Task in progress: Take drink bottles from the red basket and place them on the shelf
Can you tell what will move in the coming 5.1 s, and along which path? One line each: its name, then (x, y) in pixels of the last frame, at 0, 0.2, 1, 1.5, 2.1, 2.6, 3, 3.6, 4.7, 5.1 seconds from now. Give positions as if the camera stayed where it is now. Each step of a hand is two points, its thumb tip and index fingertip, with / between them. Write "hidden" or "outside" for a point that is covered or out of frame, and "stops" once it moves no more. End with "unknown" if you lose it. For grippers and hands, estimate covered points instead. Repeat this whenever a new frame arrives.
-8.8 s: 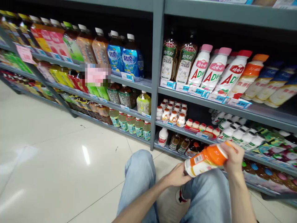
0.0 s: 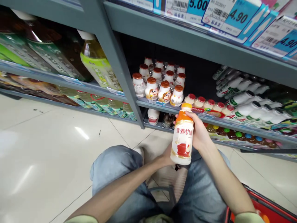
right hand: (186, 111)/(183, 112) (190, 108)/(185, 110) (186, 114)/(187, 113) (187, 114)/(186, 114) (180, 117)/(186, 116) (180, 120)/(183, 115) stops

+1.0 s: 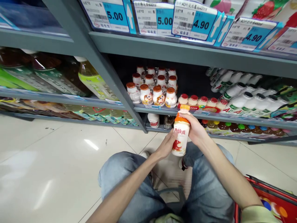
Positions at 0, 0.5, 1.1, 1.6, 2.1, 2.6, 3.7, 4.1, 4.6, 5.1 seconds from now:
white drink bottle with orange cap: (181, 131) (177, 132) (178, 137) (178, 138) (177, 137) (177, 138) (176, 138) stops
left hand: (178, 130)/(184, 131) (172, 126)/(184, 136) (174, 136)/(180, 135) (173, 145)/(178, 135) (173, 127)/(183, 135) (170, 128)/(182, 136) (171, 127)/(183, 135) (171, 127)/(182, 133) (171, 126)/(181, 131) (171, 125)/(184, 133)
right hand: (179, 114)/(181, 113) (180, 114)/(181, 114) (174, 118)/(180, 116) (174, 120)/(177, 116) (173, 121)/(177, 117) (172, 121)/(174, 117) (172, 121)/(175, 117) (172, 122)/(175, 116) (173, 122)/(175, 117) (177, 118)/(177, 120)

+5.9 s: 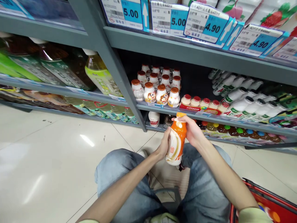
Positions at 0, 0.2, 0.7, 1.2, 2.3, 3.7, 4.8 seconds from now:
white drink bottle with orange cap: (176, 140) (176, 140) (177, 140) (179, 138) (179, 141) (179, 141) (174, 132)
left hand: (171, 125)/(183, 132) (171, 125)/(182, 131) (171, 126)/(184, 133) (178, 136)/(183, 129) (186, 139)/(183, 132) (186, 142)/(183, 132) (177, 139)/(173, 122)
right hand: (179, 119)/(178, 118) (178, 119)/(178, 117) (176, 118)/(180, 117) (180, 111)/(180, 114) (184, 110)/(181, 112) (184, 114)/(182, 114) (172, 130)/(178, 121)

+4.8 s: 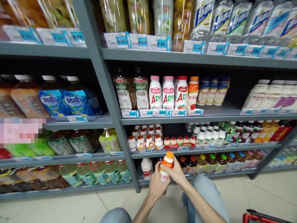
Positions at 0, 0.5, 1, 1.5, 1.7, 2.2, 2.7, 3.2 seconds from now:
white drink bottle with orange cap: (165, 170) (175, 179) (177, 184) (176, 185) (174, 186) (171, 185) (168, 185) (171, 186)
left hand: (168, 176)/(163, 162) (172, 194)/(171, 172) (207, 103)/(214, 87) (191, 93)/(194, 82) (190, 92)/(194, 81) (190, 89)/(194, 81) (190, 88)/(192, 82) (201, 88)/(201, 83)
right hand: (161, 168)/(166, 160) (171, 188)/(176, 174) (175, 185)/(181, 174) (176, 190)/(180, 174) (174, 191)/(177, 174) unknown

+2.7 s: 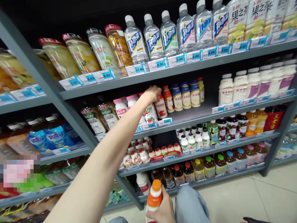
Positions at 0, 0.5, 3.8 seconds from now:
white drink bottle with orange cap: (154, 202) (155, 203) (160, 109)
white drink bottle with orange cap: (161, 106) (161, 108) (156, 97)
left hand: (157, 101)/(159, 94) (163, 100)/(165, 94) (162, 204)/(166, 203)
right hand: (148, 215)/(155, 189) (149, 215)/(155, 193) outside/(180, 214)

